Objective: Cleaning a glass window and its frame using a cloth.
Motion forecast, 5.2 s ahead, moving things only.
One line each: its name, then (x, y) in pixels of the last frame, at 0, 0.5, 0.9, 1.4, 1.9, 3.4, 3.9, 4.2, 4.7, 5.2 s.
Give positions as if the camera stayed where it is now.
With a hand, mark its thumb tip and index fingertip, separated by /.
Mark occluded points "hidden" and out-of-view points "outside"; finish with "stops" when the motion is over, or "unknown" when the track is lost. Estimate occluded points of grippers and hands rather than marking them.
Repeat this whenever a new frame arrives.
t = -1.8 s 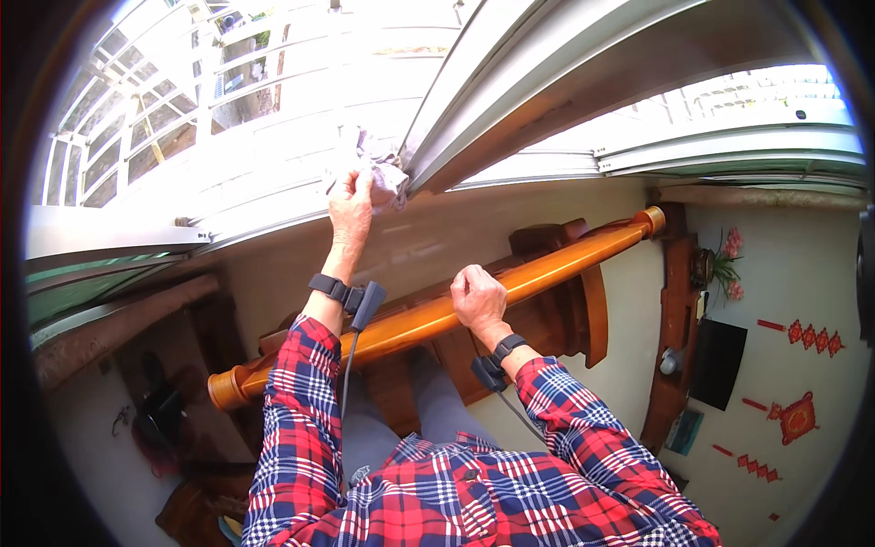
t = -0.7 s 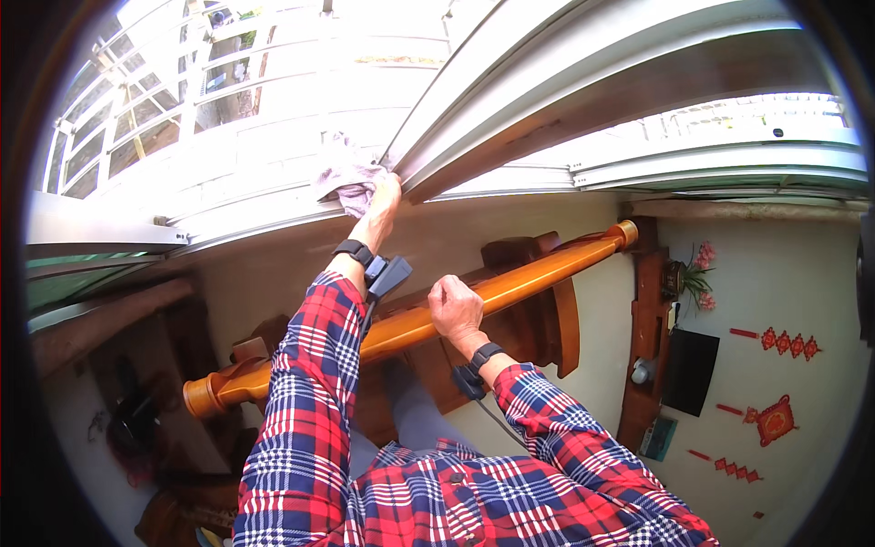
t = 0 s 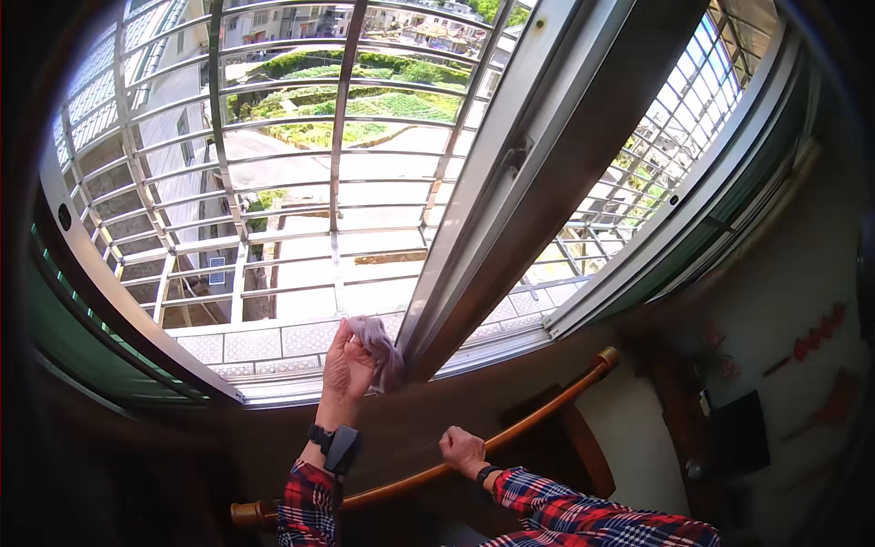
pale purple cloth: (379, 350) (438, 89) outside hidden hidden (465, 189) (395, 298) (372, 363) (319, 465) (363, 503)
left hand: (347, 320)/(363, 318) outside unknown
right hand: (444, 434)/(447, 437) (445, 436)/(449, 439) (449, 438)/(451, 442) (445, 425)/(447, 429) (445, 422)/(450, 425) (441, 438)/(446, 440) (442, 442)/(447, 444) (446, 438)/(452, 440) (404, 468)/(414, 441) (364, 488)/(352, 461)

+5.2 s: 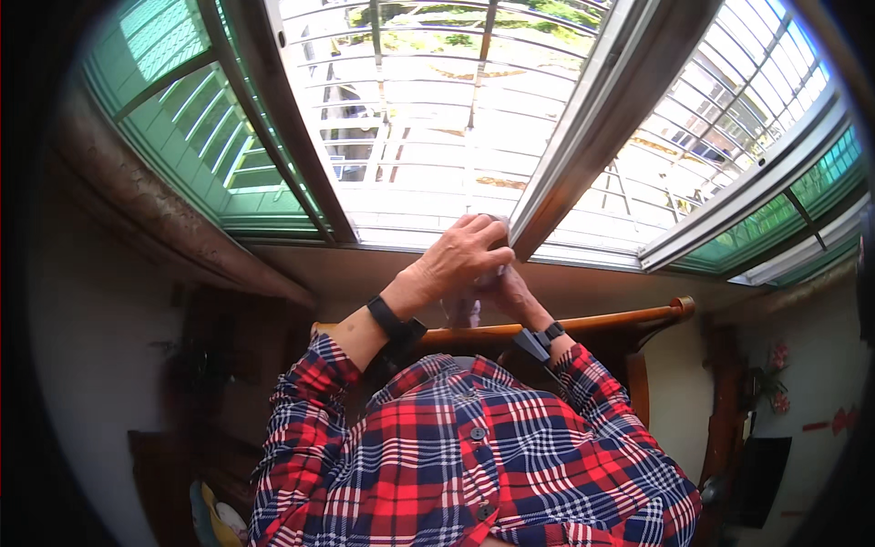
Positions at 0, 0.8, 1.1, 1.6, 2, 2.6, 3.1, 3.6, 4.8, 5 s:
pale purple cloth: (472, 280) (540, 302) (553, 299) (543, 304) (549, 305) (548, 292) (543, 291) (550, 290) (751, 59) hidden
sliding window screen with metal frame: (171, 55) (171, 55) (181, 43) (148, 47) (160, 46) (194, 27) outside outside outside outside
left hand: (496, 265)/(503, 258) (323, 150)/(324, 134) (319, 131)/(269, 138) (307, 149)/(249, 150) (302, 147)/(259, 147) (342, 124)/(314, 127) (500, 136)/(473, 136) (584, 157)/(562, 150) (441, 327)/(444, 316) (443, 326)/(445, 315)
right hand: (471, 283)/(469, 259) (548, 303)/(550, 295) (562, 302)/(564, 296) (554, 304)/(554, 300) (559, 307)/(557, 303) (558, 290)/(552, 292) (554, 288)/(546, 293) (558, 291)/(551, 292) (773, 57)/(783, 45) unknown

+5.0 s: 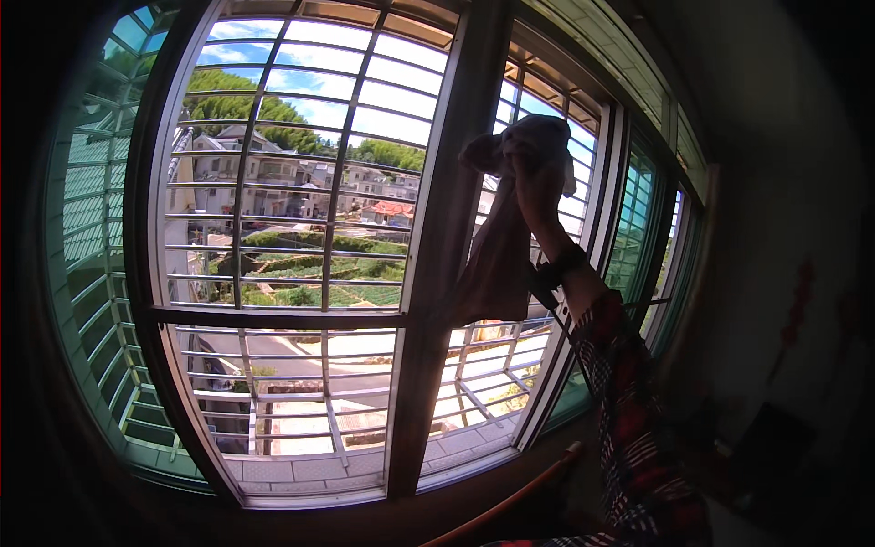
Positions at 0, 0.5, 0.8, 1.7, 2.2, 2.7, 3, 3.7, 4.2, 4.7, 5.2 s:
pale purple cloth: (503, 212) (500, 159) (510, 132) (510, 97) (489, 116) (480, 125) (475, 160) (501, 121) (535, 134) hidden hidden
left hand: outside (354, 535)/(350, 529) (350, 511)/(346, 505) (346, 483)/(342, 482) (339, 486)/(335, 484) (320, 500)/(317, 499) (314, 499)/(312, 499) (327, 478)/(323, 482) (335, 464)/(332, 471) (334, 523)/(331, 531) outside
right hand: (517, 145)/(523, 135) (470, 120)/(496, 101) (498, 66)/(510, 54) (484, 10)/(485, 6) (466, 50)/(466, 31) (472, 27)/(468, 27) (457, 76)/(463, 67) (501, 43)/(494, 32) (506, 10)/(512, 12) unknown

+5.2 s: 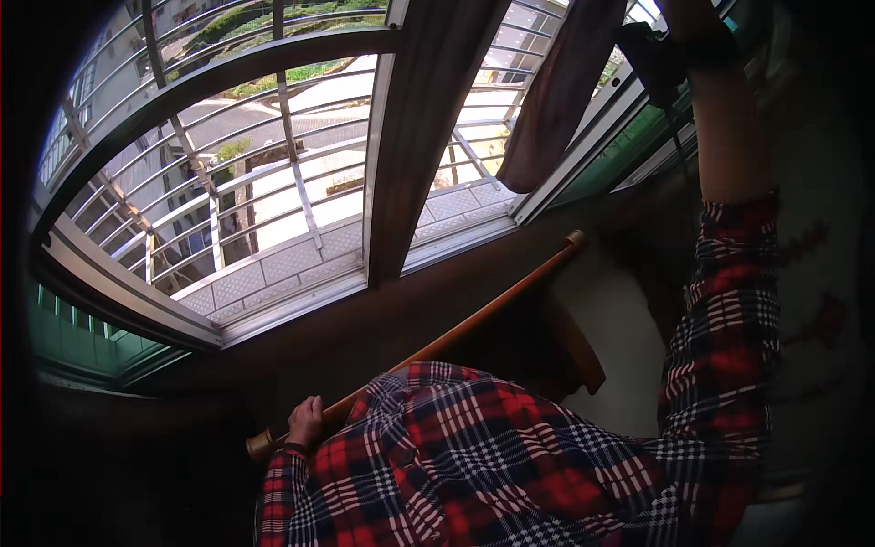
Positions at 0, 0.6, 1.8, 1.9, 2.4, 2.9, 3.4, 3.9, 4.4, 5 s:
pale purple cloth: hidden (474, 124) (405, 243) (400, 247) (397, 284) (423, 241) (471, 179) (444, 184) (465, 182) (471, 172)
left hand: (316, 399)/(318, 406) (333, 408)/(335, 420) (346, 380)/(341, 393) (346, 378)/(341, 391) (344, 381)/(340, 393) (339, 383)/(334, 392) (347, 366)/(343, 373) (340, 372)/(339, 377) (338, 368)/(340, 375) (429, 278)/(426, 283)

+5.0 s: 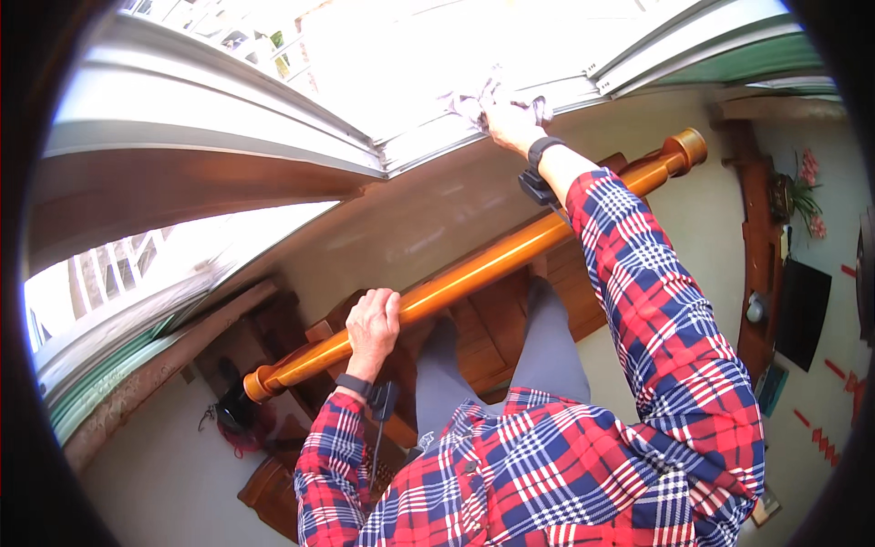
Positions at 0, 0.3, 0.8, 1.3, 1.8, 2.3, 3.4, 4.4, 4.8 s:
pale purple cloth: (489, 105) (458, 121) (415, 132) (548, 96) (459, 39) (450, 91) (457, 104) (456, 81) (456, 81)
right hand: (492, 123)/(489, 113) (415, 145)/(412, 120) (415, 137)/(413, 144) (548, 79)/(551, 74) (430, 13)/outside (475, 123)/(478, 106) (487, 123)/(480, 116) (399, 145)/(395, 144) (413, 129)/(413, 130)

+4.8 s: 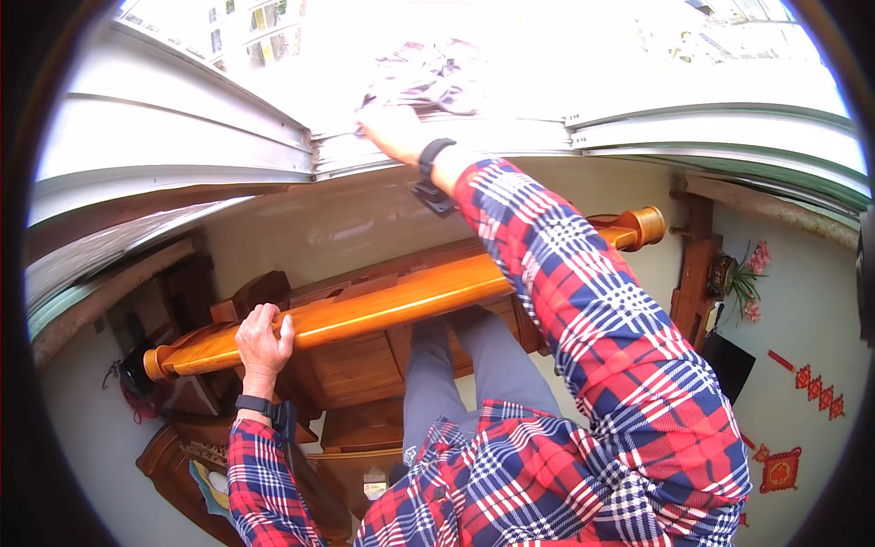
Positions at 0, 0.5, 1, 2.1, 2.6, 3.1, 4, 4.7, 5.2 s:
pale purple cloth: (431, 78) (443, 88) (403, 96) (382, 123) (382, 123) (382, 123) (461, 90) (413, 123) (413, 123)
left hand: (285, 319)/(276, 319) (293, 321)/(280, 320) (292, 326)/(279, 324) (278, 318)/(274, 330) (275, 320)/(275, 333) (281, 304)/(281, 318) (270, 308)/(269, 323) stops
right hand: (359, 125)/(360, 125) (465, 121)/(470, 121) (384, 128)/(374, 111) (342, 146)/(341, 147) (346, 132)/(356, 139) (349, 124)/(359, 119) (517, 121)/(520, 123) (332, 174)/(334, 169) (332, 180)/(339, 176)

